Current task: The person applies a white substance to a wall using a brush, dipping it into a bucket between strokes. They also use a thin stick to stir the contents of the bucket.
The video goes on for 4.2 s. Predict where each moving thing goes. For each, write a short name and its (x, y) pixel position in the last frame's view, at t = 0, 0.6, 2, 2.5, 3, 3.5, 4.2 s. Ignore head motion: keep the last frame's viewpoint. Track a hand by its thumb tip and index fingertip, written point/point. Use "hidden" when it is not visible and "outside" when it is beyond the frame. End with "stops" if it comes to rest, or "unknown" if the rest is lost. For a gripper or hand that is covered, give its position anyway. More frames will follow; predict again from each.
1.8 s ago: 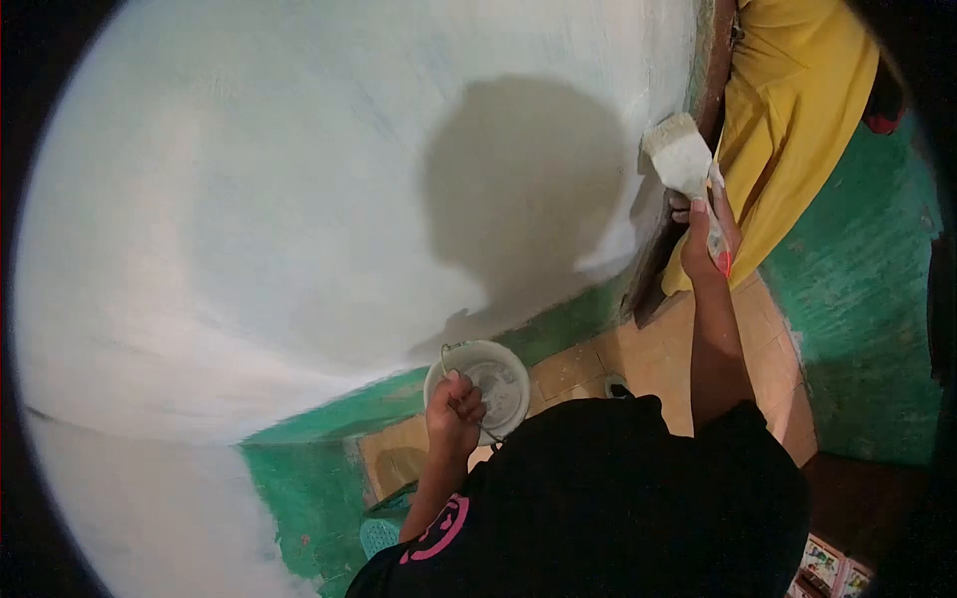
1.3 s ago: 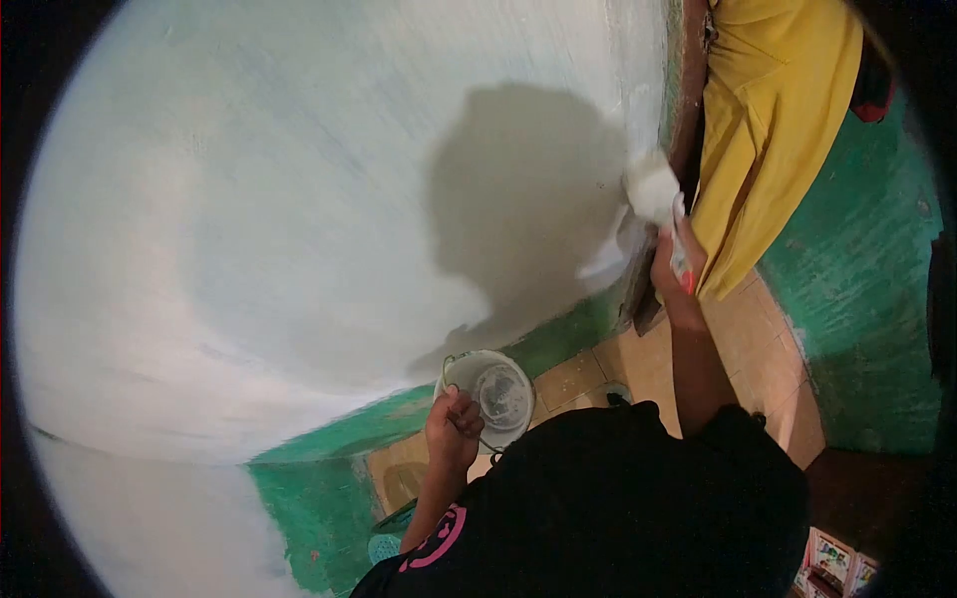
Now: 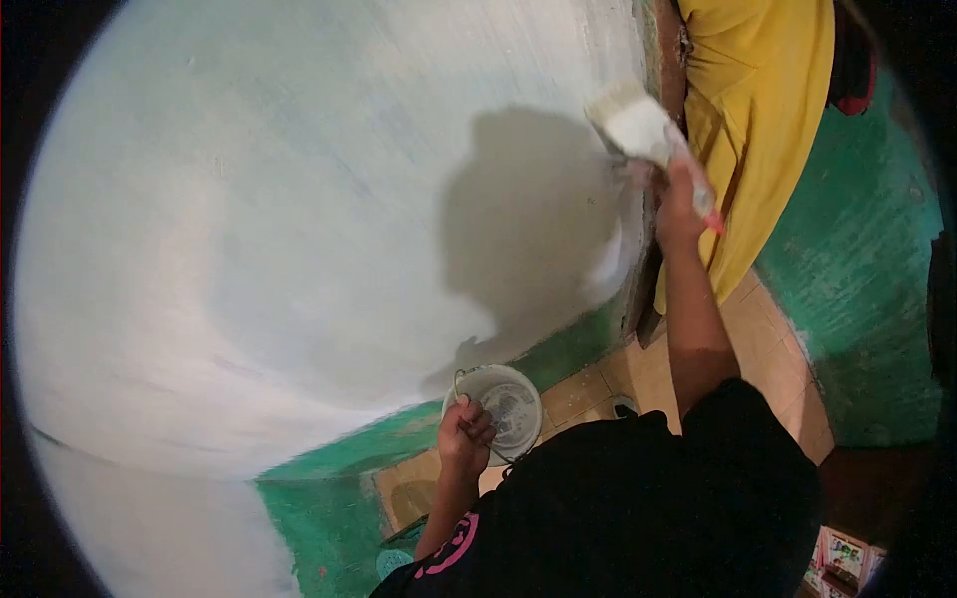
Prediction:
white paintbrush with red-tipped handle: (652, 142) (655, 157) (604, 294) (584, 312) (605, 271) (597, 329) (598, 308)
right hand: (680, 161)/(666, 137) (678, 165)/(653, 148) (599, 298)/(601, 291) (584, 331)/(585, 313) (617, 271)/(610, 264) (589, 334)/(593, 326) (604, 306)/(603, 303)

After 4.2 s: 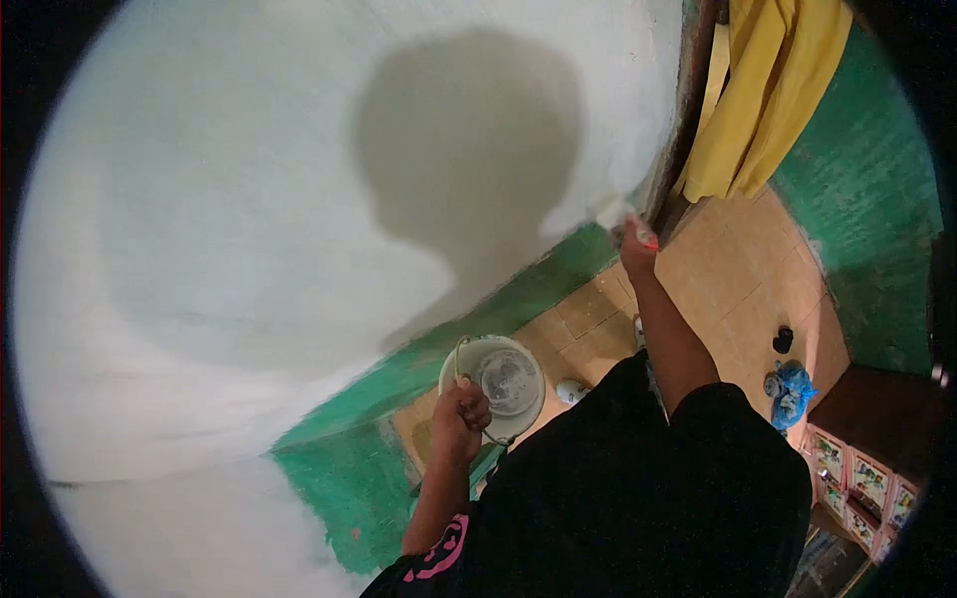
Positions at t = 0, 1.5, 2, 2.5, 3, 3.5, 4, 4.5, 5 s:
white paintbrush with red-tipped handle: (622, 220) (636, 189) (620, 243) (645, 196) (639, 187) (622, 264) (604, 334) (502, 395) (507, 377)
small white bucket with wire handle: (492, 387) (496, 381) (498, 383) (500, 408) (500, 408) (508, 406) (513, 417) (476, 420) (482, 412)
left hand: (462, 382)/(466, 387) (466, 380)/(468, 388) (467, 380)/(469, 388) (463, 399)/(464, 413) (459, 398)/(458, 415) (467, 402)/(470, 419) (480, 425)/(486, 446) (460, 423)/(480, 456) (472, 412)/(494, 447)
right hand: (630, 218)/(627, 213) (668, 207)/(649, 189) (624, 238)/(620, 237) (661, 202)/(644, 194) (661, 190)/(641, 186) (624, 276)/(619, 264) (651, 325)/(617, 320) (518, 416)/(508, 393) (521, 396)/(507, 375)

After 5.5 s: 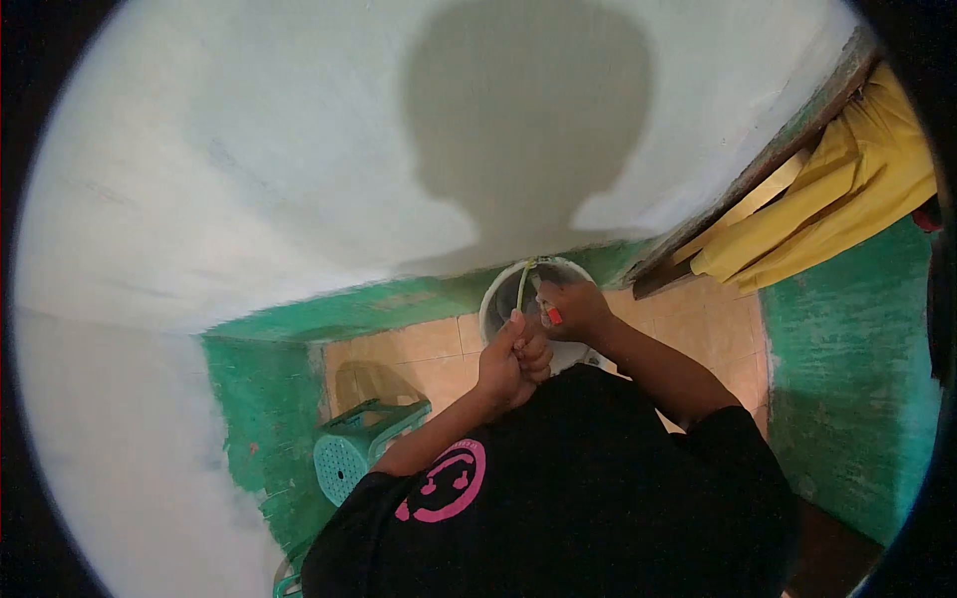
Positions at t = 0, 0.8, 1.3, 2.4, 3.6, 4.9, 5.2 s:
white paintbrush with red-tipped handle: (544, 302) (554, 303) (524, 316) (541, 312) (519, 329) stops
left hand: (514, 310)/(518, 345) (528, 320)/(529, 358) (531, 324)/(527, 367) (505, 322)/(504, 362) (497, 326)/(494, 369) stops
right hand: (538, 318)/(545, 293) (557, 325)/(563, 301) (537, 348)/(531, 334) (555, 344)/(546, 314) (537, 360)/(522, 352) (543, 343)/(534, 334) (543, 344)/(530, 330)

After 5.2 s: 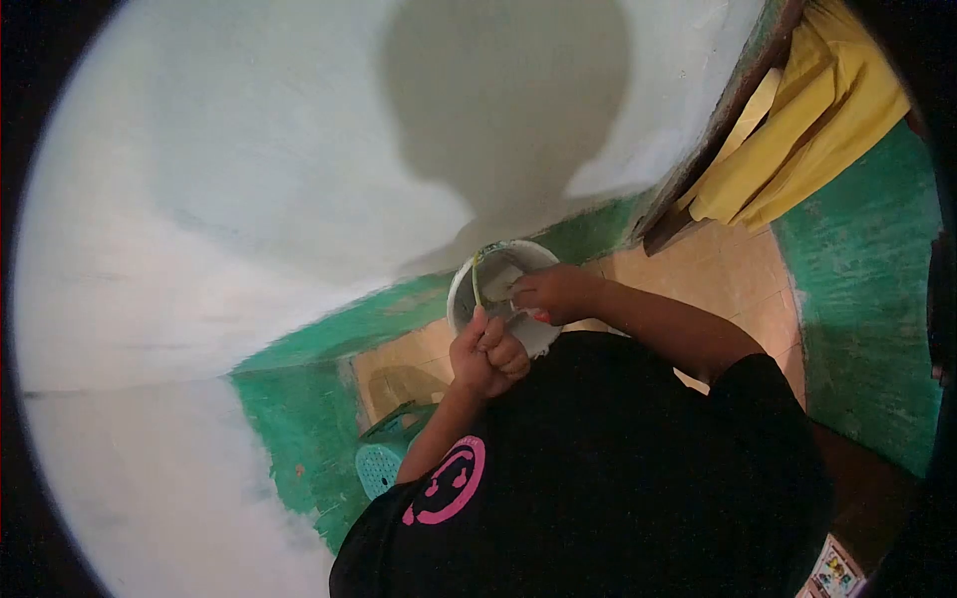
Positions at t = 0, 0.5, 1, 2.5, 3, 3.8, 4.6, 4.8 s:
white paintbrush with red-tipped handle: (510, 298) (529, 273) (562, 259) (457, 320) (438, 344) (466, 354) (452, 376) (458, 353)
small white bucket with wire handle: (505, 298) (489, 296) (475, 291) (383, 399) (391, 406) (399, 417) (394, 421) (392, 428)
left hand: (472, 306)/(481, 351) (461, 297)/(472, 339) (445, 289)/(455, 331) (352, 396)/(378, 416) (362, 400)/(390, 420) (356, 413)/(386, 434) (364, 414)/(383, 437) (365, 421)/(382, 442)
right hand: (537, 316)/(521, 304) (545, 270)/(543, 265) (608, 231)/(584, 241) (499, 300)/(476, 306) (477, 320)/(459, 327) (521, 322)/(489, 343) (507, 394)/(481, 385) (502, 360)/(491, 353)

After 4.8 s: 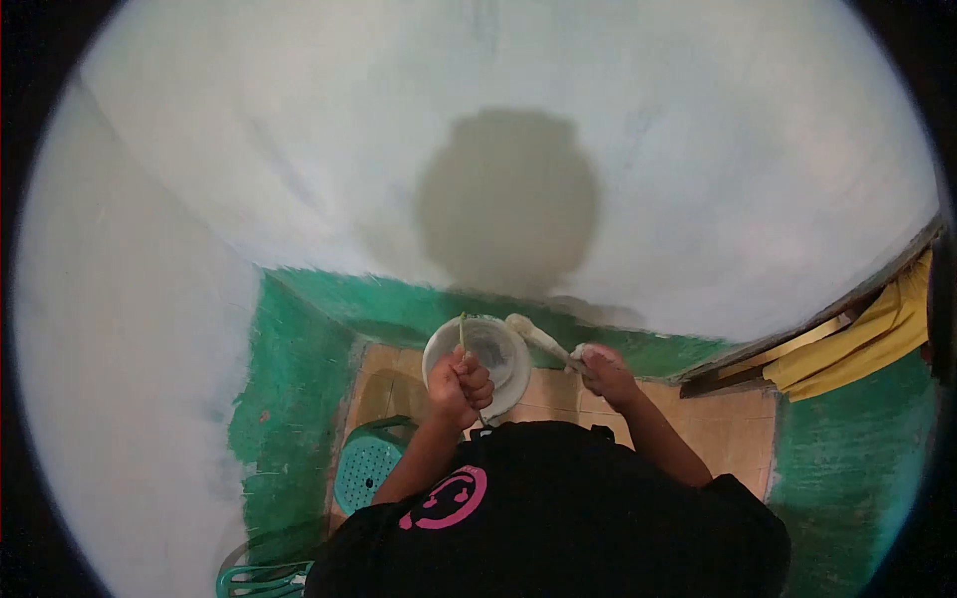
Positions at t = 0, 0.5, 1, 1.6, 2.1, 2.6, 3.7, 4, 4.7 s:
white paintbrush with red-tipped handle: (550, 345) (687, 155) (588, 279) (662, 92) (593, 222) (573, 261) (657, 138) (634, 152) (658, 56)
small white bucket with wire handle: (477, 365) (464, 368) (447, 359) (455, 361) (450, 363) (453, 366) (457, 356) (459, 359) (449, 354)
left hand: (457, 346)/(459, 373) (453, 344)/(450, 368) (451, 342)/(440, 360) (448, 339)/(441, 357) (454, 338)/(443, 357) (458, 340)/(447, 358) (457, 331)/(448, 352) (453, 334)/(447, 354) (430, 346)/(442, 349)
right hand: (583, 366)/(574, 359) (682, 227)/(701, 182) (603, 319)/(609, 290) (700, 164)/(705, 125) (623, 281)/(627, 251) (581, 303)/(591, 277) (682, 204)/(681, 178) (638, 220)/(648, 175) (722, 108)/(718, 69)

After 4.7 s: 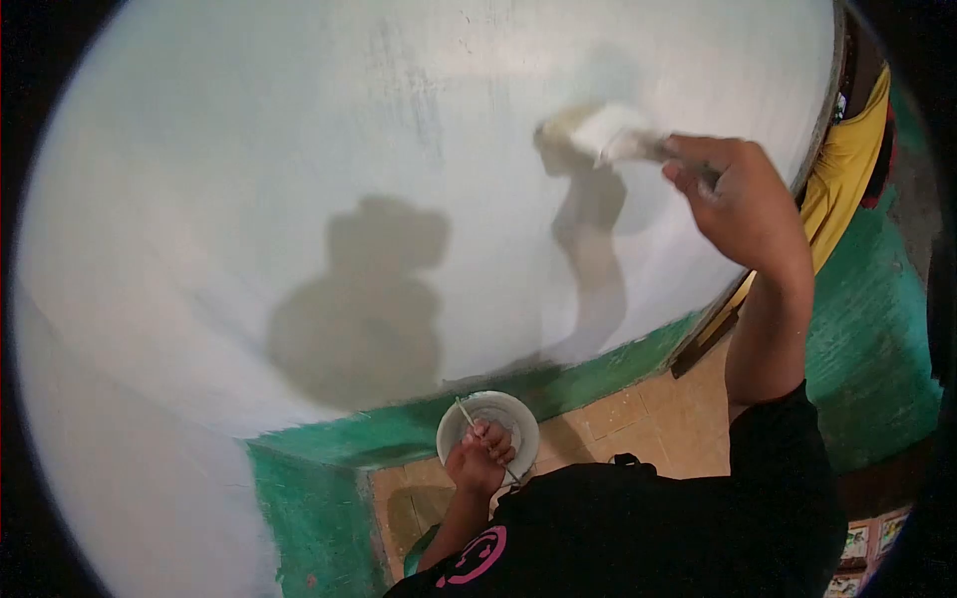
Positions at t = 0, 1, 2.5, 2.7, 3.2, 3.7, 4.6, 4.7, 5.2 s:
white paintbrush with red-tipped handle: (625, 139) (671, 174) (638, 310) (690, 254) (610, 364) (620, 320) (593, 341) (581, 376) (644, 294)
small white bucket with wire handle: (487, 437) (496, 431) (504, 428) (508, 425) (503, 430) (495, 430) (497, 429) stops
left hand: (469, 438)/(478, 435) (474, 454)/(490, 430) (493, 428)/(491, 431) (497, 428)/(491, 432) (491, 425)/(485, 434) stops
right hand: (682, 171)/(669, 138) (681, 231)/(681, 204) (657, 326)/(663, 312) (687, 291)/(690, 278) (617, 379)/(622, 376) (618, 341)/(610, 353) (606, 361)/(595, 371) (593, 389)/(587, 402) (665, 329)/(638, 338)

